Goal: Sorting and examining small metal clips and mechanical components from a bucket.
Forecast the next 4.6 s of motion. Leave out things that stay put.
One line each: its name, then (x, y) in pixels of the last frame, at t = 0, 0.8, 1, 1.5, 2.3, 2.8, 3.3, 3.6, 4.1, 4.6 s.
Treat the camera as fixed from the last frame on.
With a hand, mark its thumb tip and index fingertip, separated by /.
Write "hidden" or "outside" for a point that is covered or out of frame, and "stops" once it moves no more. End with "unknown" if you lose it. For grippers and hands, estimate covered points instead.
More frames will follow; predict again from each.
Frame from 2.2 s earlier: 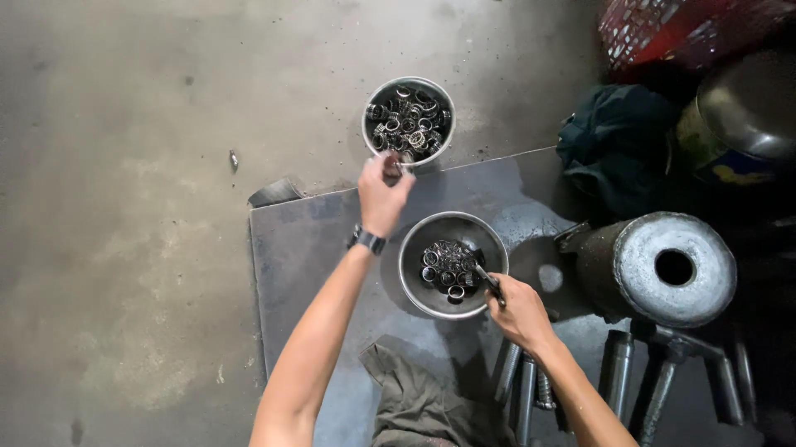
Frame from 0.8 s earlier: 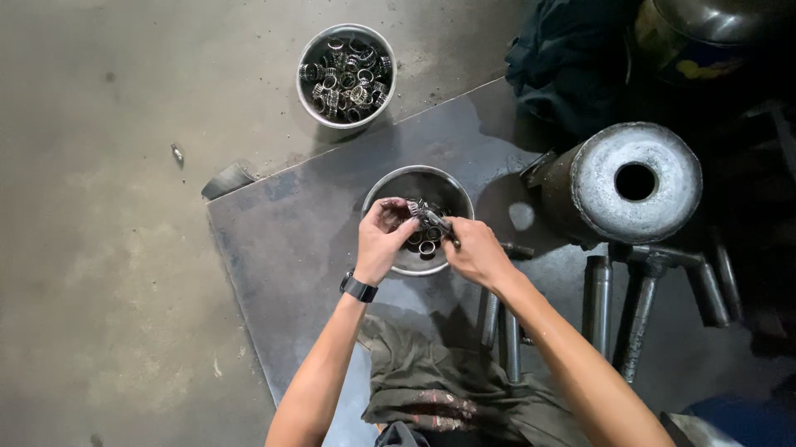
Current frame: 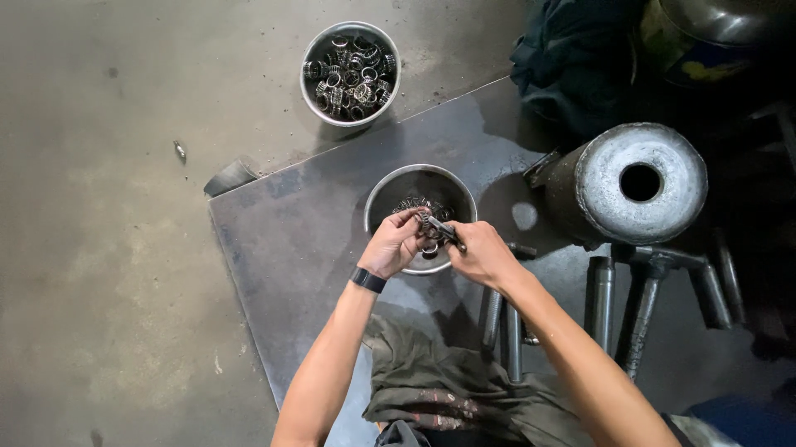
right hand: (449, 246)/(441, 232) (452, 247)/(451, 239) (458, 246)/(458, 234) (452, 244)/(447, 230) (463, 243)/(463, 235) (459, 246)/(460, 237) (454, 247)/(452, 237) (460, 245)/(463, 235) stops

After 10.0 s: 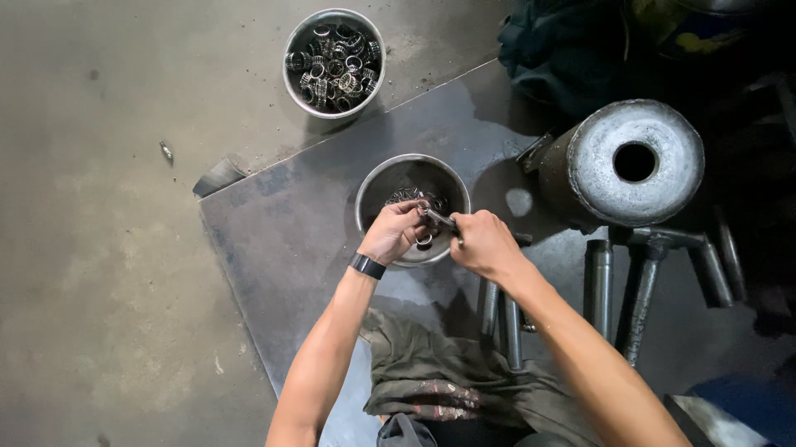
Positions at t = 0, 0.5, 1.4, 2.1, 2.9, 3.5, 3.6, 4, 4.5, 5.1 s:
metal pliers: (443, 220) (442, 218) (440, 217) (437, 219) (465, 227) (468, 227) (469, 225) (466, 221) (471, 221) (443, 225)
needle bearing cage: (422, 209) (421, 208) (418, 221) (400, 206) (403, 206) (349, 103) stops
left hand: (418, 209)/(426, 203) (418, 208)/(425, 203) (408, 223)/(401, 212) (377, 209)/(373, 194) (408, 208)/(402, 186) (337, 124)/(331, 112) (356, 161)/(351, 151) (429, 235)/(442, 213) (425, 221)/(420, 206) (425, 226)/(424, 201)
right hand: (457, 238)/(457, 233) (460, 235)/(462, 227) (447, 235)/(449, 218) (447, 239)/(446, 222) (465, 237)/(463, 224) (466, 239)/(466, 227) (466, 233)/(467, 224) (461, 230)/(463, 220) (466, 230)/(468, 220) (448, 241)/(441, 224)

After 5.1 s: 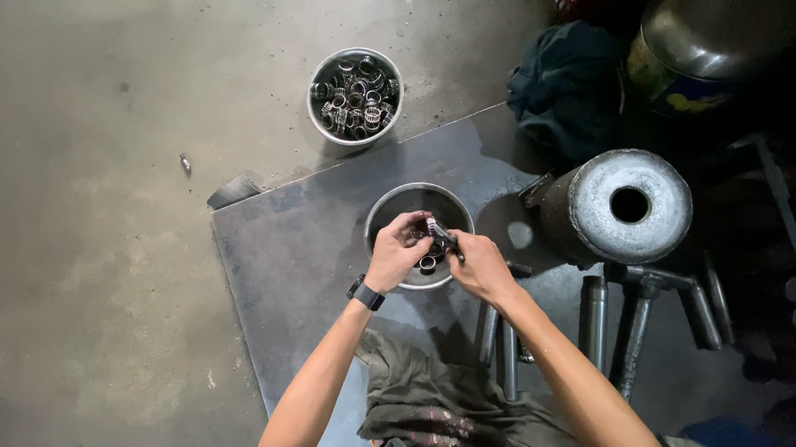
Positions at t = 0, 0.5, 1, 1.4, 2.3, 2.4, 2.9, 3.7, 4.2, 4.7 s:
left hand: (430, 239)/(429, 215) (414, 231)/(426, 224) (421, 231)/(431, 229) stops
right hand: (451, 254)/(445, 238) (447, 259)/(445, 252) (458, 261)/(463, 258) (456, 260)/(453, 255) (458, 257)/(461, 248) (452, 257)/(450, 249) (453, 256)/(445, 244) (465, 256)/(463, 247) stops

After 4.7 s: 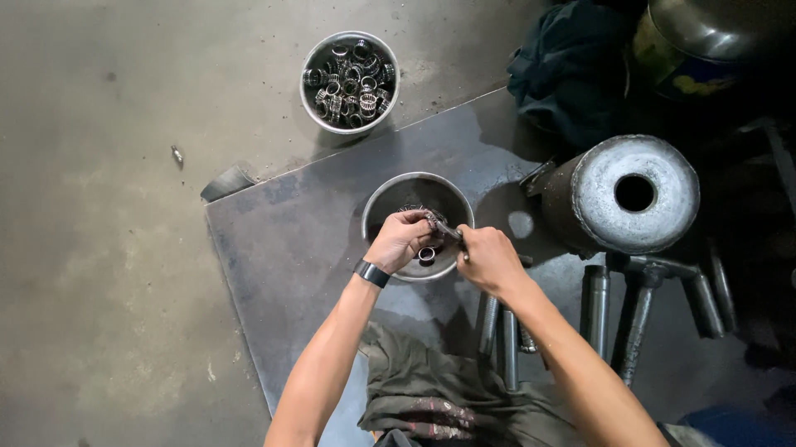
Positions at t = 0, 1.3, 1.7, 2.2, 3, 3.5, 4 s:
right hand: (462, 251)/(465, 243) (462, 250)/(463, 243) (457, 253)/(459, 249) (463, 253)/(462, 249) (455, 252)/(449, 240) stops

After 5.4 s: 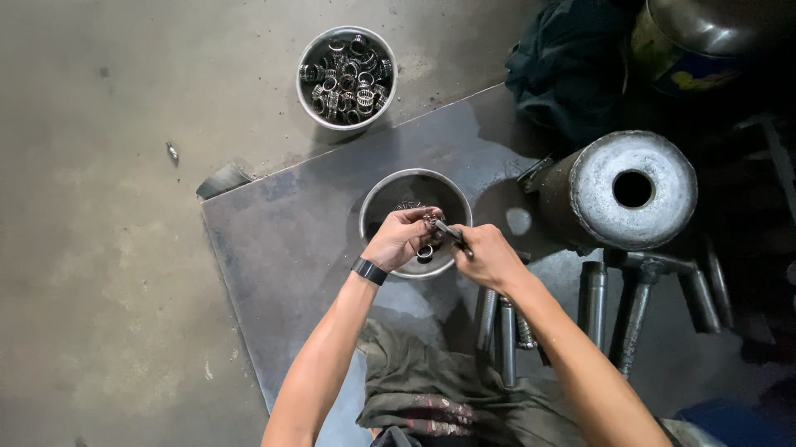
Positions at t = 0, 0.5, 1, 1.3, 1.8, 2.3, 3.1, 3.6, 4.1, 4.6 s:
metal pliers: (451, 235) (452, 235) (459, 224) (464, 218) (458, 217) (465, 221) (460, 227) (461, 231) stops
needle bearing cage: (430, 222) (430, 221) (427, 217) (425, 217) (422, 217) (420, 217) (404, 210) (398, 200) (392, 203) hidden
left hand: (427, 221)/(435, 211) (425, 221)/(433, 211) (424, 216)/(430, 208) (420, 218)/(417, 212) (411, 234)/(409, 232) (422, 223)/(416, 223) (410, 216)/(409, 201) (382, 198)/(396, 194) (391, 209)/(388, 193) (332, 127)/(316, 113)
right hand: (455, 249)/(446, 237) (453, 249)/(451, 241) (470, 241)/(466, 219) (466, 230)/(466, 214) (458, 228)/(457, 213) (460, 230)/(461, 218) (456, 237)/(455, 225) (456, 238)/(456, 229) stops

